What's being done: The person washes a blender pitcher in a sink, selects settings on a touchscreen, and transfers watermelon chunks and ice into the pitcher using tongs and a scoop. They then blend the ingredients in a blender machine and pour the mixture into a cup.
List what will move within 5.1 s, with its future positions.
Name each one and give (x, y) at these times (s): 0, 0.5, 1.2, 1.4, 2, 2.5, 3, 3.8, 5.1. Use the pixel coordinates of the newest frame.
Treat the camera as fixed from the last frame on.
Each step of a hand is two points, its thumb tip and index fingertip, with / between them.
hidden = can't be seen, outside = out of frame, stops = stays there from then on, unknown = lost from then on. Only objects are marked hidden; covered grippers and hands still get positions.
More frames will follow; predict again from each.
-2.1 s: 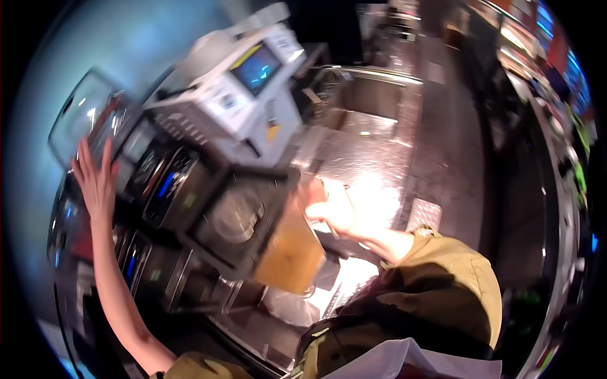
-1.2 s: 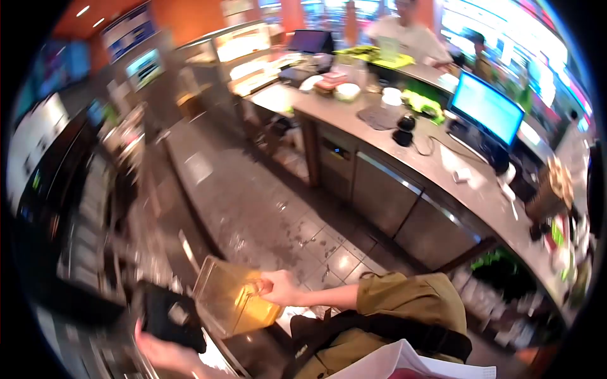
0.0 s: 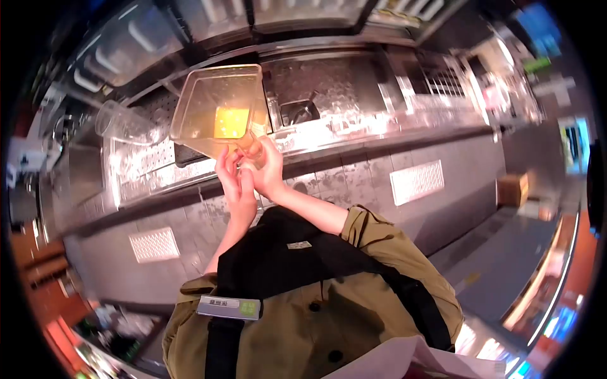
clear blender pitcher with yellow mixture: (221, 112) (230, 97) (230, 97) (230, 97) (236, 94) (230, 94) (224, 153) (124, 280) (39, 231)
black square pitcher lid: (190, 153) (190, 153) (190, 153) (190, 153) (190, 153) (190, 153) (136, 200) (74, 280) (37, 224)
metal ice scoop: hidden hidden (296, 98) (308, 86) (272, 27) (308, 81) hidden hidden hidden
left hand: (244, 168)/(224, 147) (264, 139)/(220, 156) (271, 157)/(242, 166) (247, 76)/(203, 93) (242, 109)/(198, 129) (257, 109)/(244, 123) (257, 191)/(252, 196) (137, 302)/(138, 306) (31, 216)/(28, 208)
right hand: (245, 161)/(249, 147) (299, 111)/(302, 105) (307, 97)/(310, 96) (322, 83)/(325, 88) (285, 5)/(301, 10) (308, 62)/(306, 56) (327, 64)/(326, 58) (75, 251)/(62, 245) (35, 212)/(33, 203)

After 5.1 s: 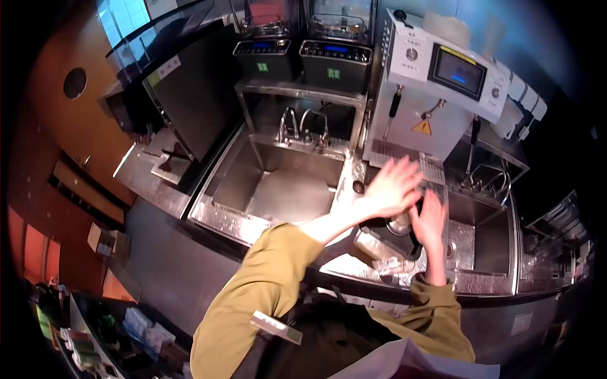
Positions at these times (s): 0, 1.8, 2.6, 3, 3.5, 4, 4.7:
clear hinged blender sound cover: (340, 14) outside hidden hidden hidden hidden hidden
left hand: (416, 196)/(418, 174) outside (444, 223)/(449, 212) (507, 316)/(511, 306) unknown
right hand: (414, 202)/(433, 186) (311, 51)/(321, 33) (445, 286)/(448, 275) (506, 337)/(504, 333) outside unknown

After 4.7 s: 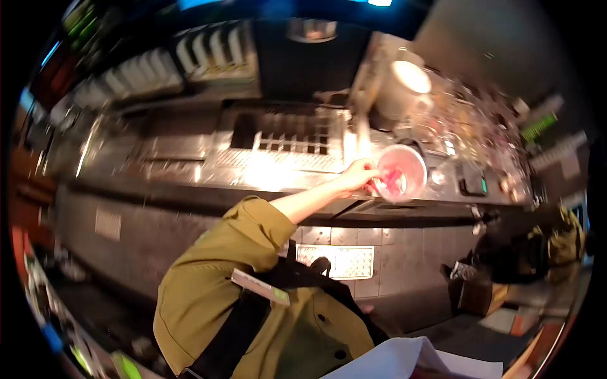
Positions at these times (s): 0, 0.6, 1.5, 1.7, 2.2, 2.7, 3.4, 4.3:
clear plastic cup with watermelon chunks: (398, 174) (103, 267) (41, 224) (40, 191) (53, 153) stops
left hand: (378, 172)/(377, 174) (99, 276)/(102, 280) (39, 229)/(39, 230) (38, 196)/(38, 197) (49, 154)/(50, 155) (35, 121)/(36, 120) (39, 110)/(40, 107) (39, 109)/(40, 107)
right hand: (376, 296)/(378, 297) (201, 199)/(206, 198) (51, 198)/(51, 198) (53, 163)/(54, 162) (63, 148)/(64, 145) (39, 146)/(40, 144) (42, 121)/(39, 117) unknown

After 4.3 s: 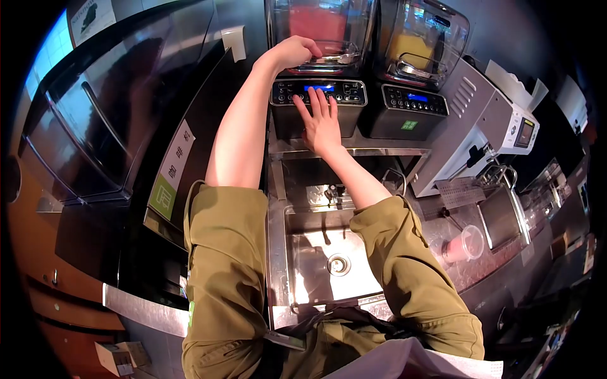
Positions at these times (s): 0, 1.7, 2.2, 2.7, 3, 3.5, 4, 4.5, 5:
clear blender pitcher with red watermelon slush: (317, 24) (317, 25) (392, 203) (403, 286) (460, 319) (503, 304) (459, 263) (422, 246) (410, 244)
black square pitcher lid: hidden outside (395, 143) (370, 263) (339, 272) (340, 282) stops
clear plastic cup with watermelon chunks: (464, 245) (464, 245) (464, 245) (464, 245) (464, 245) (467, 244) (408, 256) (389, 254) (385, 257)
clear hinged blender sound cover: (319, 30) outside outside (395, 92) hidden hidden hidden hidden hidden
left hand: (305, 57)/(316, 56) outside outside (419, 282)/(421, 272) (372, 257)/(368, 252) (461, 246)/(454, 251) (403, 265)/(401, 261) (386, 256)/(381, 259) (380, 258)/(378, 261)

